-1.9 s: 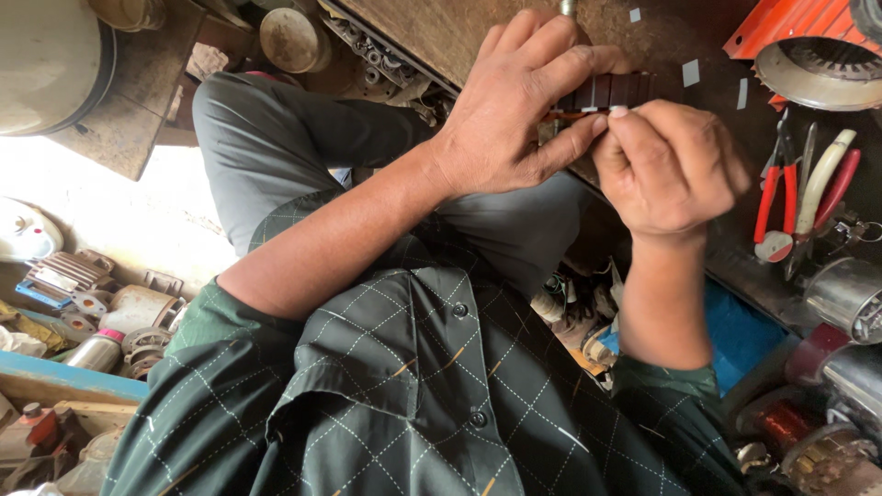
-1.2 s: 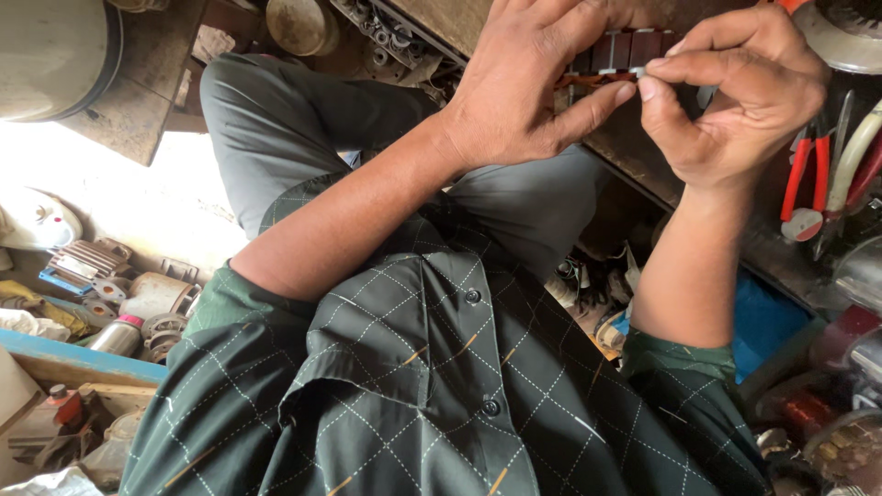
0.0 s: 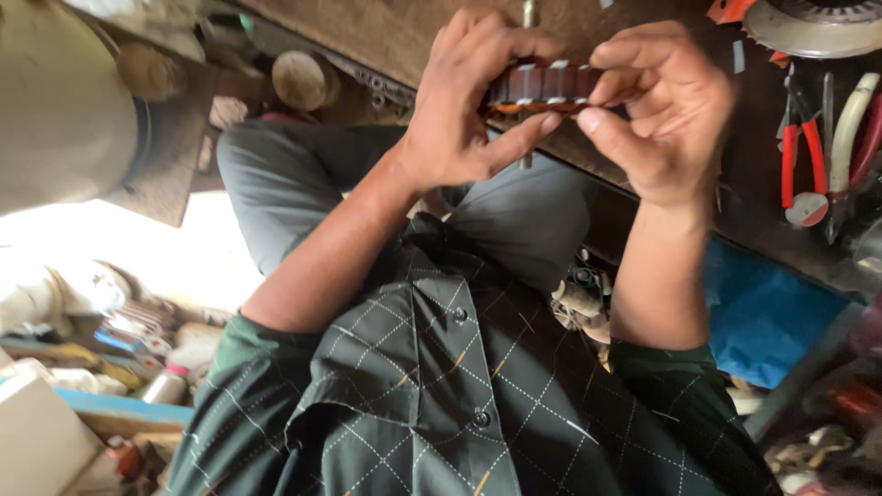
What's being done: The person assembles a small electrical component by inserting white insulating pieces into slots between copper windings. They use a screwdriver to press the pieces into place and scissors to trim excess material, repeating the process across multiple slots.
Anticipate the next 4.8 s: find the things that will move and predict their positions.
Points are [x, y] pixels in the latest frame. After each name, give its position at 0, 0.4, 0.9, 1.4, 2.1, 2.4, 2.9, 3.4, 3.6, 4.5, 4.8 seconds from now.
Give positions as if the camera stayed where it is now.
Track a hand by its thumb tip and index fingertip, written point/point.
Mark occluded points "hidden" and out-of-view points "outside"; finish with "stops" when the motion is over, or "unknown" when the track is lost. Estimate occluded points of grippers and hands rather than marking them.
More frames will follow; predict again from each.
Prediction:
round copper-wound motor stator on a shaft: [540, 87] [522, 91] [492, 84] [493, 78] [510, 80] [518, 84] [521, 90] [508, 87] [505, 83] stops
white insulating strip: [739, 56] [739, 56] [739, 56] [739, 56] [739, 56] [739, 56] [739, 56] [739, 56] [739, 56] [723, 52] [748, 144]
left hand: [549, 124]/[548, 48] [532, 124]/[531, 68] [495, 137]/[501, 25] [451, 115]/[469, 6] [481, 107]/[491, 33] [500, 107]/[511, 47] [502, 120]/[511, 62] [482, 113]/[476, 55] [475, 109]/[473, 53] [475, 108]/[467, 49] [479, 105]/[463, 45]
right hand: [590, 114]/[611, 58] [569, 125]/[584, 79] [522, 134]/[557, 87] [501, 132]/[554, 48] [521, 108]/[536, 59] [535, 117]/[549, 63] [532, 124]/[548, 70] [677, 115]/[703, 87] [667, 164]/[700, 154] [704, 64]/[716, 63] [742, 179]/[736, 158]

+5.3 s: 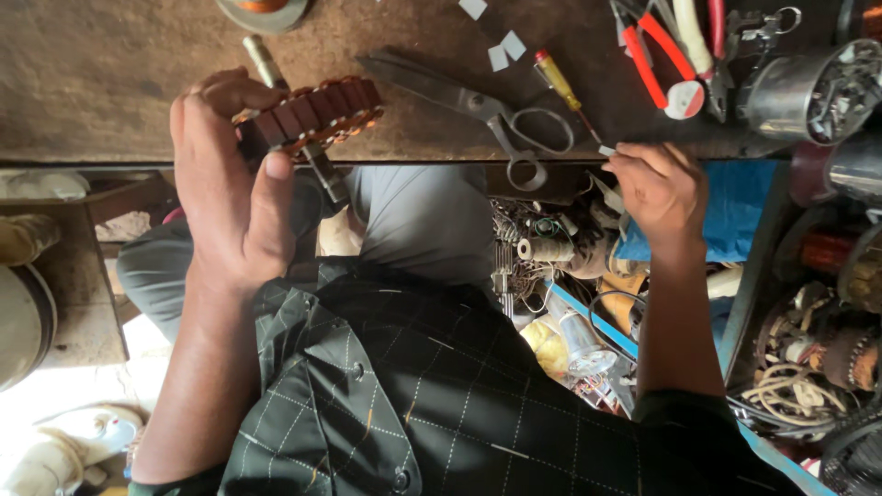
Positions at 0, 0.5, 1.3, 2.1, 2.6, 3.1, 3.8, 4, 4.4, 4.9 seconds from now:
round copper-wound motor stator on a shaft: [309, 118] [310, 119] [345, 133] [342, 125] [348, 140] [346, 130] [336, 98] [331, 102] [337, 97] [337, 112]
white insulating strip: [606, 152] [642, 150] [292, 165] [290, 148] [281, 182] [280, 170] [285, 134] [279, 142] [285, 133] [266, 147]
left hand: [286, 160]/[261, 94] [317, 162]/[264, 106] [376, 153]/[305, 117] [343, 159]/[310, 121] [352, 163]/[325, 147] [343, 141]/[319, 135] [333, 86]/[330, 102] [326, 96]/[329, 104] [329, 89]/[321, 95] [334, 109]/[318, 103]
right hand: [614, 166]/[616, 159] [633, 148]/[655, 144] [372, 137]/[372, 130] [384, 130]/[375, 127] [388, 158]/[377, 163] [384, 145]/[385, 128] [385, 97]/[388, 76] [375, 89]/[383, 87] [387, 86]/[397, 74] [364, 114]/[378, 91]

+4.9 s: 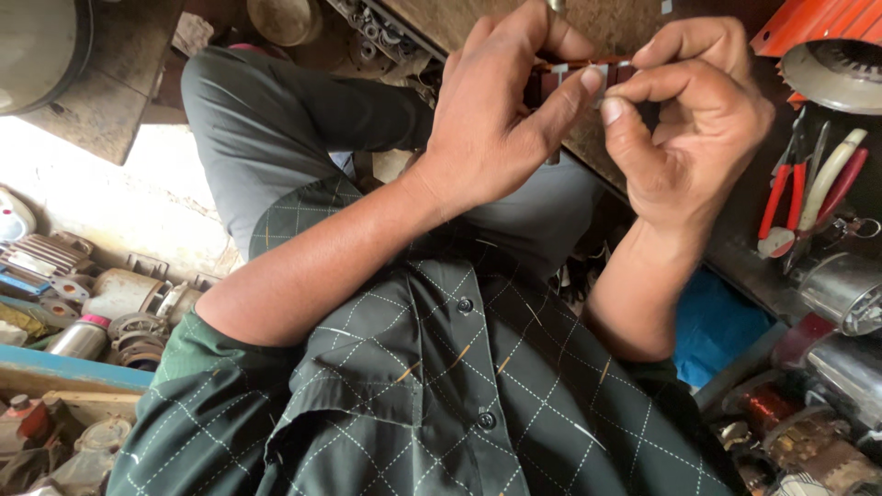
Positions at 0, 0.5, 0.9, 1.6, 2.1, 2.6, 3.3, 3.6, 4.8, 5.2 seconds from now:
round copper-wound motor stator on a shaft: [582, 83] [575, 90] [566, 98] [563, 100] [575, 94] [560, 80] [561, 58] [576, 57] [555, 72] [556, 74]
white insulating strip: [601, 85] [592, 98] [576, 111] [577, 117] [593, 103] [583, 86] [606, 35] [629, 11] [580, 72] [576, 80]
left hand: [591, 80]/[575, 64] [585, 95]/[565, 79] [569, 107]/[554, 89] [569, 115]/[557, 89] [586, 98]/[568, 84] [569, 78]/[552, 64] [582, 57]/[566, 39] [646, 28]/[642, 25] [571, 88]/[570, 78] [565, 96]/[567, 90]
right hand: [604, 101]/[623, 89] [598, 116]/[615, 103] [577, 127]/[599, 116] [574, 135]/[598, 126] [595, 121]/[615, 107] [591, 103]/[606, 95] [603, 61]/[614, 53] [600, 36]/[604, 31] [588, 82]/[634, 77] [580, 91]/[618, 74]

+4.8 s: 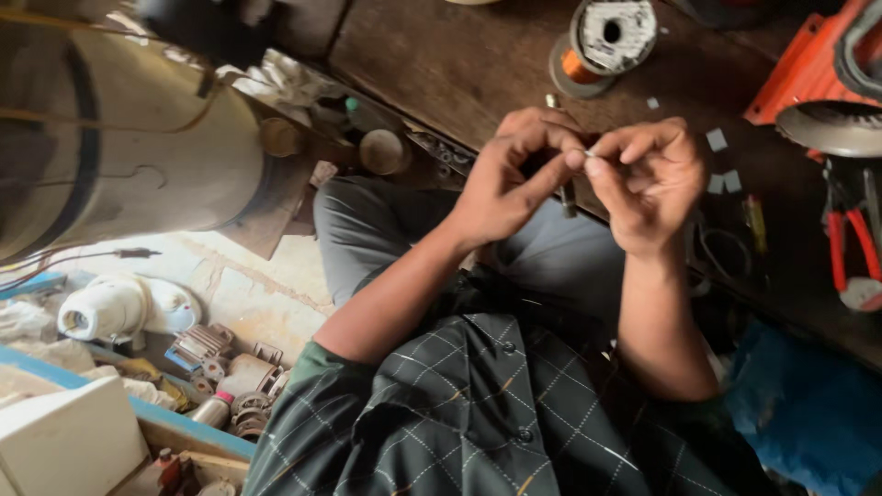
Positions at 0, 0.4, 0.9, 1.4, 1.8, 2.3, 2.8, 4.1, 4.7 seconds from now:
round copper-wound motor stator on a shaft: [565, 154] [562, 155] [561, 154] [559, 161] [565, 160] [577, 155] [591, 151] [606, 156] [609, 155]
white insulating strip: [587, 153] [582, 158] [584, 160] [587, 163] [593, 172] [629, 155] [619, 160] [634, 167] [629, 169]
left hand: [579, 164]/[578, 157] [572, 169]/[573, 164] [580, 171]/[583, 162] [580, 185]/[577, 160] [577, 179]/[574, 167] [594, 189]/[573, 129] [590, 186]/[581, 137] [595, 184]/[607, 131] [595, 187]/[605, 132]
right hand: [599, 160]/[634, 150] [590, 166]/[618, 150] [593, 170]/[596, 158] [598, 161]/[608, 155] [589, 176]/[607, 160] [630, 158]/[639, 151] [619, 159]/[635, 158] [632, 166]/[650, 166] [629, 168]/[647, 166]

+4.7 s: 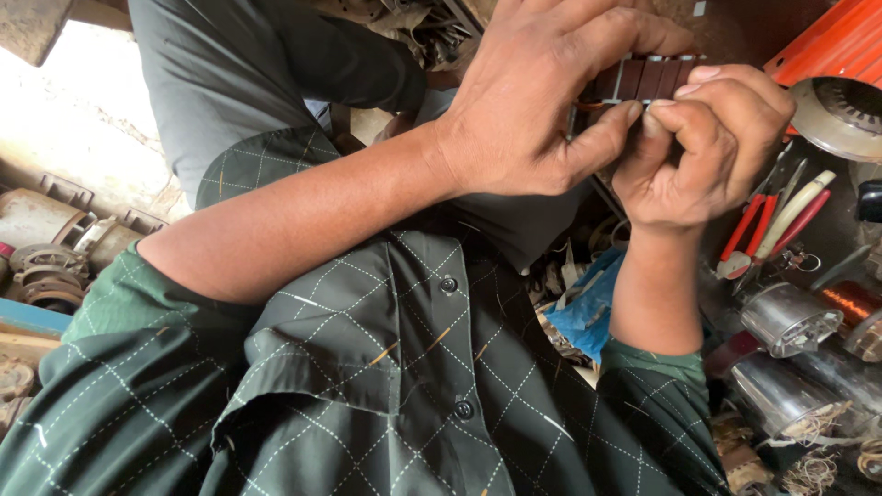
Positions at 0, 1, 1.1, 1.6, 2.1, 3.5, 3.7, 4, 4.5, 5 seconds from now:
round copper-wound motor stator on a shaft: [641, 80] [657, 83] [656, 82] [659, 72] [665, 59] [672, 61] [671, 57] [664, 57] [646, 65] [641, 65]
white insulating strip: [646, 105] [660, 106] [658, 104] [670, 94] [679, 79] [690, 82] [685, 80] [680, 82] [666, 84] [681, 92]
left hand: [609, 124]/[666, 48] [634, 114]/[698, 37] [632, 115]/[697, 39] [642, 104]/[698, 36] [655, 93]/[708, 13] [661, 95]/[713, 20] [655, 95]/[706, 18] [644, 98]/[690, 21] [640, 104]/[638, 48] [641, 102]/[636, 49]
right hand: [650, 105]/[667, 107] [680, 108]/[686, 105] [686, 111]/[686, 101] [695, 98]/[695, 93] [696, 80]/[699, 86] [721, 81]/[707, 86] [708, 77]/[704, 81] [682, 85]/[696, 81] [671, 88]/[683, 90] [673, 83]/[699, 81]

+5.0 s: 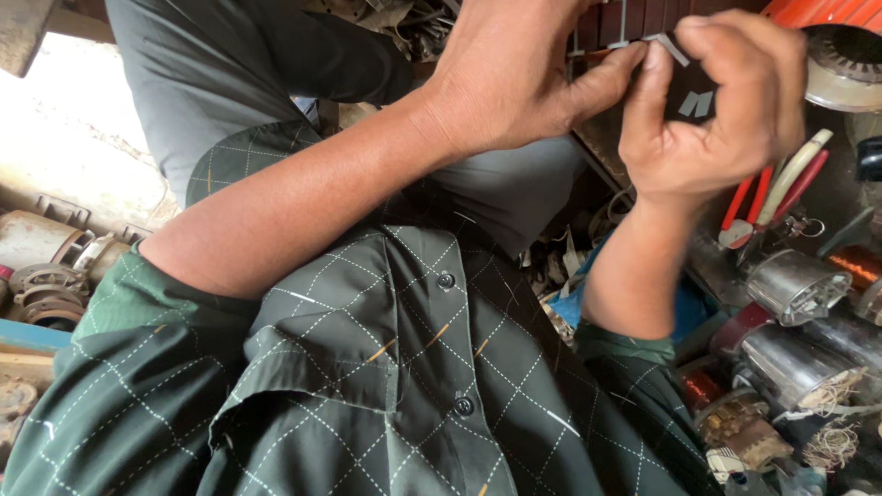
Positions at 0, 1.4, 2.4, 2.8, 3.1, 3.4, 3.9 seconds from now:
round copper-wound motor stator on a shaft: [627, 23] [596, 32] [609, 33] stops
white insulating strip: [670, 48] [620, 68] [635, 74] [634, 72] [627, 70] [638, 70] [635, 58]
small yellow screwdriver with red cap: hidden [794, 108] [745, 98] [743, 103] [749, 102] [804, 190] [603, 169]
left hand: [629, 62]/[621, 7] [610, 84]/outside [611, 90]/outside [615, 90]/outside [616, 105]/outside [593, 70]/outside [597, 73]/[616, 2]
right hand: [660, 39]/[687, 34] [727, 109]/[777, 83] [684, 80]/[734, 65] [683, 81]/[735, 67] [711, 85]/[752, 62] [705, 112]/[756, 105] [633, 68]/[637, 68]

